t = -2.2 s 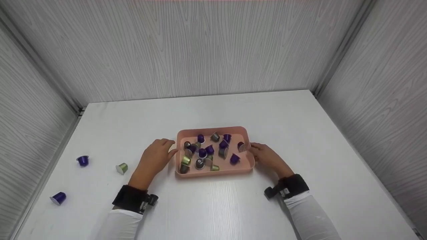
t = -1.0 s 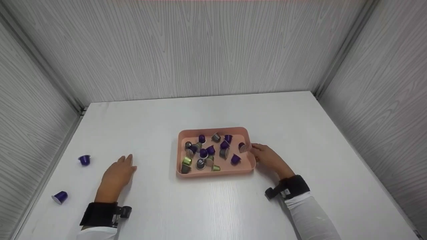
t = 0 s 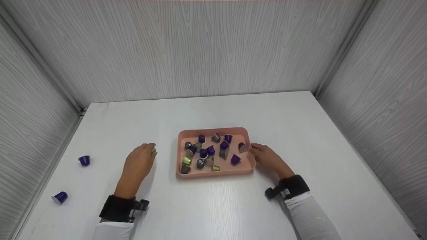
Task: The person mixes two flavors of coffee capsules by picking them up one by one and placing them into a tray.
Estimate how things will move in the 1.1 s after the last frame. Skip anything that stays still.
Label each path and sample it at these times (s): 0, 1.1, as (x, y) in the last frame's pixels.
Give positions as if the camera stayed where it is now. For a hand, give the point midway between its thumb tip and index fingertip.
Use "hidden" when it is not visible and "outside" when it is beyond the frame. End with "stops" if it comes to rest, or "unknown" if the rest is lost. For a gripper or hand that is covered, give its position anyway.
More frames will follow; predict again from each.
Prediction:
left hand: (152, 146) (192, 151)

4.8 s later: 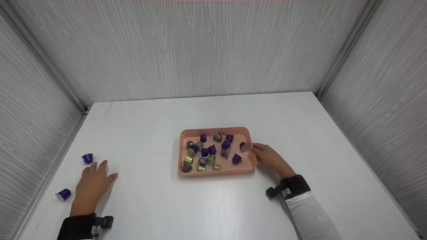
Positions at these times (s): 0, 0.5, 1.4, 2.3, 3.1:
purple coffee capsule: (63, 195) hidden hidden (126, 149) hidden
left hand: (109, 166) (94, 168) (77, 183) (129, 148) unknown

